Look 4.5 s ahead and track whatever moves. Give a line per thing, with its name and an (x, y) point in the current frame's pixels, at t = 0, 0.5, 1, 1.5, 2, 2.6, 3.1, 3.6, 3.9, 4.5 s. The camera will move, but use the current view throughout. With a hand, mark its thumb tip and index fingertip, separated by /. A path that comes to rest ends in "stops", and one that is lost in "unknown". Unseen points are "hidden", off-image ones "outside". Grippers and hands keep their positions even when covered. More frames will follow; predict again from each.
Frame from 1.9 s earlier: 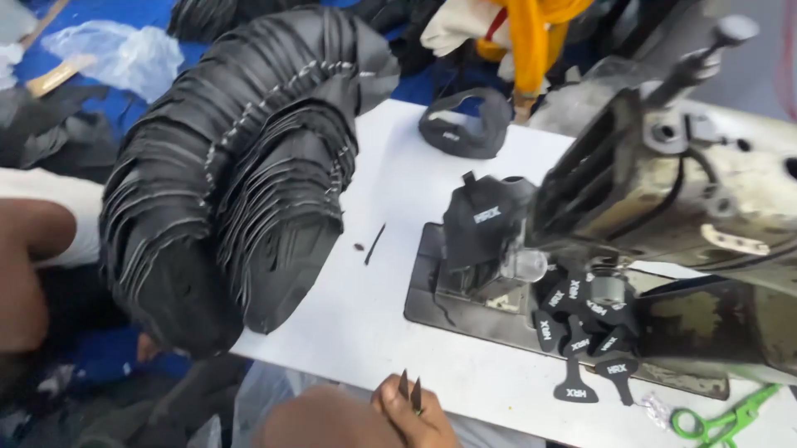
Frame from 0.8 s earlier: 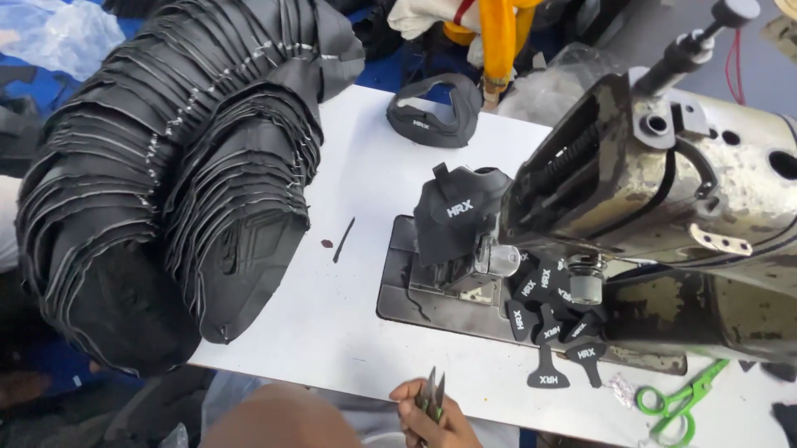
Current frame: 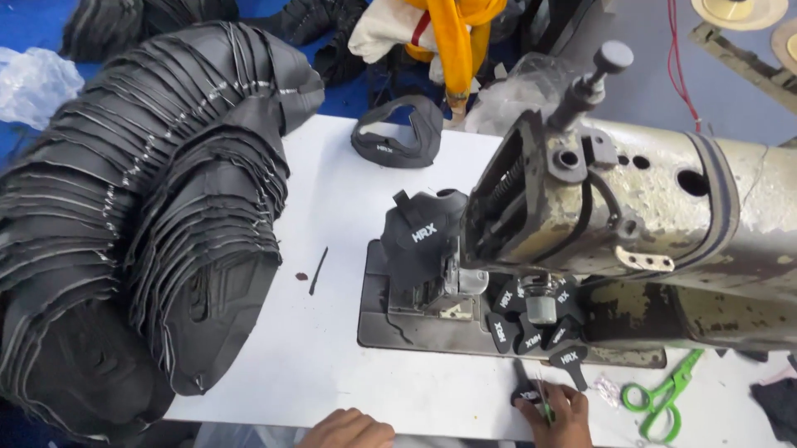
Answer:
green-handled thread snips: (545, 404) (511, 372) (499, 378) (527, 400) (548, 402) (518, 440) (514, 418) (533, 392) (506, 374) (498, 370)
black shoe upper: (218, 317) (218, 317) (200, 354) (346, 368) (440, 398) (447, 381) (440, 378) (433, 386) stops
black HRX heel patch: (527, 392) (403, 402) (295, 446) outside outside outside (419, 412) (415, 404) (407, 405) (409, 398)
left hand: (386, 446)/(382, 439) (197, 335)/(121, 314) (144, 356)/(121, 335) (388, 436)/(380, 385) (430, 422)/(422, 392) (430, 398)/(428, 357) (439, 393)/(432, 372) (434, 378)/(425, 368) stops
right hand: (520, 405)/(539, 386) (484, 365)/(485, 360) (474, 368)/(469, 362) (501, 395)/(499, 382) (519, 412)/(515, 410) (471, 427)/(474, 410) (468, 409)/(473, 400) (482, 379)/(496, 346) (449, 394)/(466, 346) (445, 393)/(470, 341)

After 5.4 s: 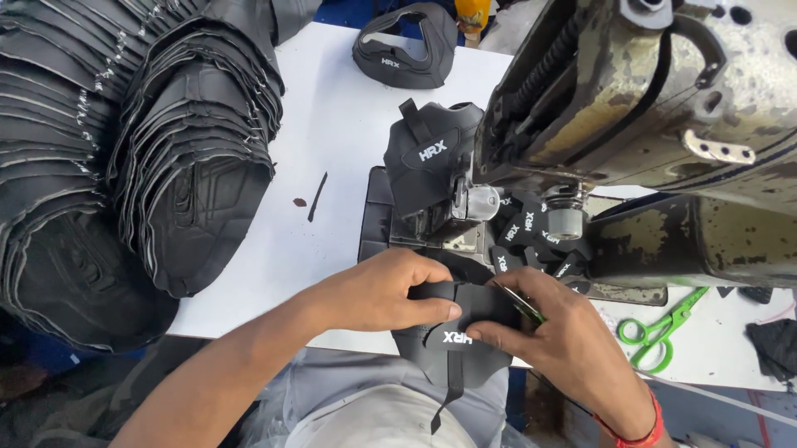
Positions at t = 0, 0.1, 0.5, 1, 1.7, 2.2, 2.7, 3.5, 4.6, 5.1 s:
green-handled thread snips: (526, 309) (526, 307) (534, 301) (521, 276) hidden hidden hidden hidden hidden hidden
black shoe upper: (453, 324) (456, 323) (462, 322) (430, 256) (429, 165) (435, 171) (442, 174) (432, 172) (446, 162) (441, 137)
black HRX heel patch: (457, 336) (458, 335) (458, 335) (444, 298) (447, 251) (442, 240) (450, 234) (446, 220) (439, 188) (434, 192)
left hand: (453, 316)/(439, 315) (455, 314)/(441, 314) (455, 311)/(441, 311) (440, 269)/(428, 268) (444, 226)/(438, 232) (435, 219)/(435, 219) (432, 227)/(439, 211) (465, 224)/(444, 197) (443, 196)/(430, 158) (440, 209)/(410, 172)
right hand: (469, 331)/(493, 278) (470, 330)/(497, 279) (482, 337)/(505, 286) (478, 301)/(504, 259) (478, 248)/(487, 225) (468, 234)/(478, 210) (473, 234)/(488, 224) (474, 234)/(489, 208) (520, 218)/(490, 189) (492, 199)/(488, 180)

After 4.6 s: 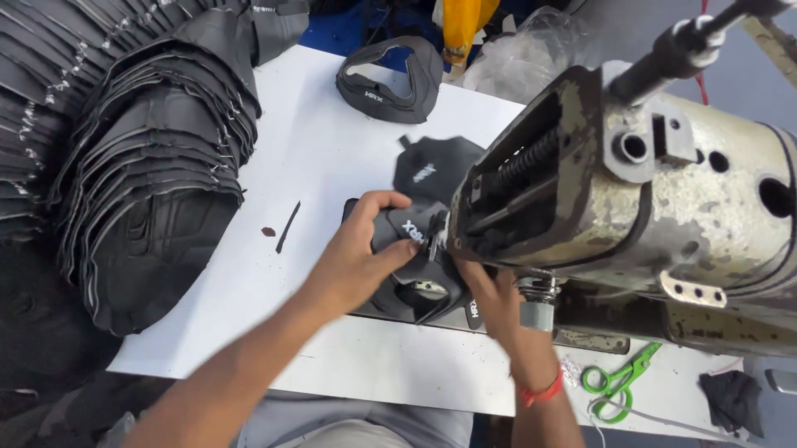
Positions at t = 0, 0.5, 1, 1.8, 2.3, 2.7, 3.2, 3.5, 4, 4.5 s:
green-handled thread snips: hidden hidden hidden hidden (412, 288) (480, 315) (545, 341) (520, 306) (483, 297) (490, 294)
black shoe upper with HRX logo: (436, 171) (436, 171) (436, 171) (436, 171) (337, 184) (347, 194) (373, 39) hidden hidden hidden
black shoe upper: (417, 255) (414, 237) (422, 249) (370, 312) (370, 312) (370, 312) (409, 304) (409, 288) stops
black HRX heel patch: (415, 231) (408, 238) (416, 230) (421, 277) (423, 280) (424, 282) (426, 285) (421, 275) stops
left hand: (417, 246)/(408, 204) (413, 259)/(386, 217) (400, 229)/(394, 206) (336, 254)/(295, 235) (334, 234)/(305, 226) (332, 269)/(320, 264) (387, 286)/(391, 214) (393, 315)/(413, 240) (414, 279)/(407, 252) (412, 267)/(408, 256)
right hand: (492, 270)/(465, 238) (467, 245)/(464, 226) (479, 257)/(483, 234) (563, 340)/(539, 327) (392, 290)/(436, 287) (371, 262)/(408, 262) (525, 321)/(517, 307) (491, 323)/(489, 302) (444, 303)/(451, 293) (458, 301)/(450, 291)

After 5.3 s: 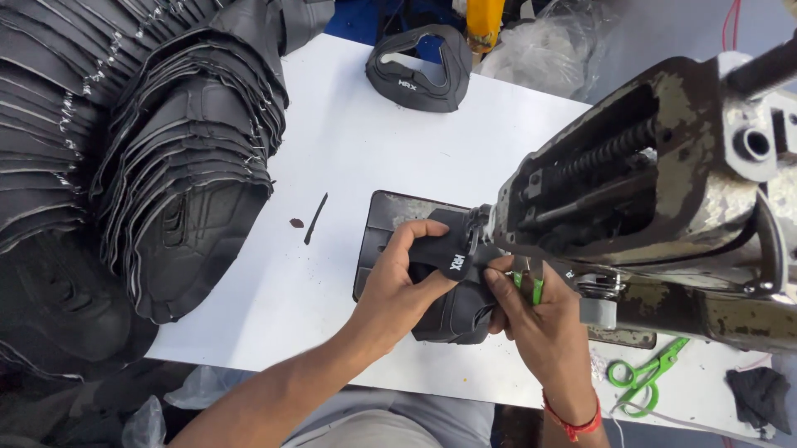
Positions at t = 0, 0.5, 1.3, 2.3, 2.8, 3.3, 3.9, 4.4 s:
green-handled thread snips: (527, 281) (525, 279) (546, 287) (543, 284) (532, 277) (527, 287) (538, 271) (503, 341)
black shoe upper: (451, 280) (453, 279) (456, 281) (456, 279) (449, 276) (448, 275) (450, 244) (452, 242)
black HRX heel patch: (457, 261) (457, 267) (454, 269) (452, 269) (454, 267) (453, 271) (455, 248) (457, 239)
left hand: (459, 272)/(447, 235) (461, 273)/(446, 236) (459, 275)/(443, 236) (457, 274)/(442, 237) (406, 233)/(432, 232) (452, 267)/(447, 263) (448, 240)/(447, 233) (453, 258)/(453, 225)
right hand: (493, 273)/(491, 269) (484, 277)/(491, 277) (503, 283)/(508, 279) (501, 280)/(507, 267) (483, 275)/(485, 275) (485, 280)/(495, 262) (496, 264)/(484, 252) (461, 320)/(477, 288)

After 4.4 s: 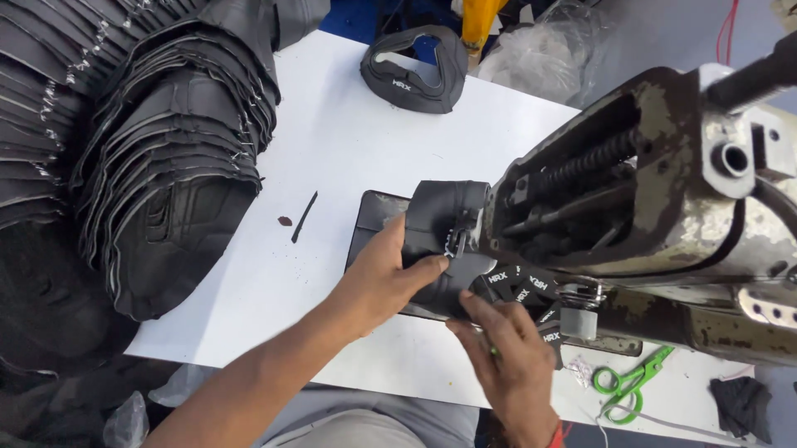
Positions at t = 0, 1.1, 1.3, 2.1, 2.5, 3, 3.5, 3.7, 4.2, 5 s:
green-handled thread snips: (493, 348) (512, 290) (505, 301) (468, 327) (481, 329) (473, 330) (476, 319) (481, 312) (495, 303) (495, 308)
black shoe upper: (446, 246) (438, 224) (441, 225) (421, 238) (426, 259) (432, 261) (423, 260) (427, 257) (439, 256) (445, 231)
black HRX heel patch: (451, 243) (446, 218) (450, 219) (438, 232) (430, 254) (433, 253) (437, 251) (436, 257) (443, 253) hidden
left hand: (446, 263)/(447, 229) (442, 243)/(433, 200) (444, 237)/(439, 195) (422, 263)/(402, 301) (441, 230)/(435, 193) (436, 246)/(440, 213) (428, 264)/(453, 224) (430, 272)/(447, 227) (441, 264)/(448, 218) (454, 219)/(494, 209)
right hand: (451, 325)/(469, 294) (479, 273)/(483, 258) (477, 276)/(484, 270) (450, 314)/(474, 268) (486, 317)/(473, 272) (482, 309)/(471, 268) (487, 304)/(473, 259) (487, 291)/(475, 252) (505, 279)/(488, 253) (502, 283)/(499, 261)

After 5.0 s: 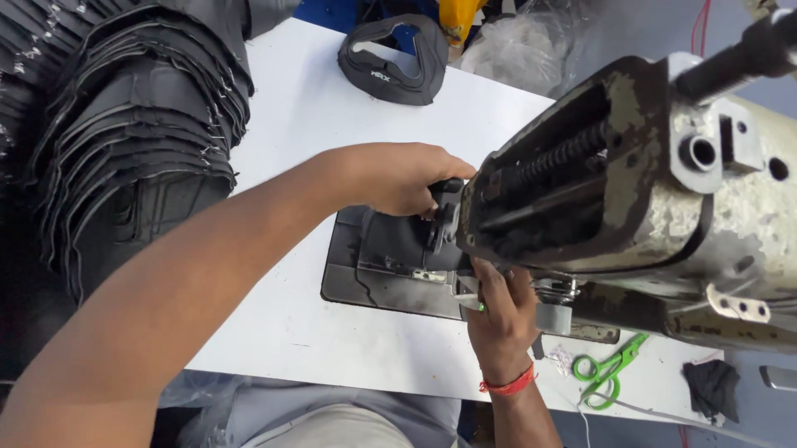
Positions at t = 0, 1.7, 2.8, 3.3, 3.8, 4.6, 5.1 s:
green-handled thread snips: (474, 302) (509, 290) (515, 338) (506, 368) (545, 405) (495, 405) (491, 395)
black shoe upper: (423, 227) (417, 200) stops
black shoe upper: (143, 221) (143, 221) (234, 354) (358, 339) (437, 399) (430, 375) (426, 376)
black HRX heel patch: hidden hidden (482, 327) (467, 372) (456, 380) (430, 399) (426, 398)
right hand: (481, 277)/(476, 255) (505, 289)/(510, 279) (490, 337)/(492, 326) (482, 367)/(479, 362) (515, 417)/(514, 408) (448, 389)/(457, 388) (447, 383)/(456, 385)

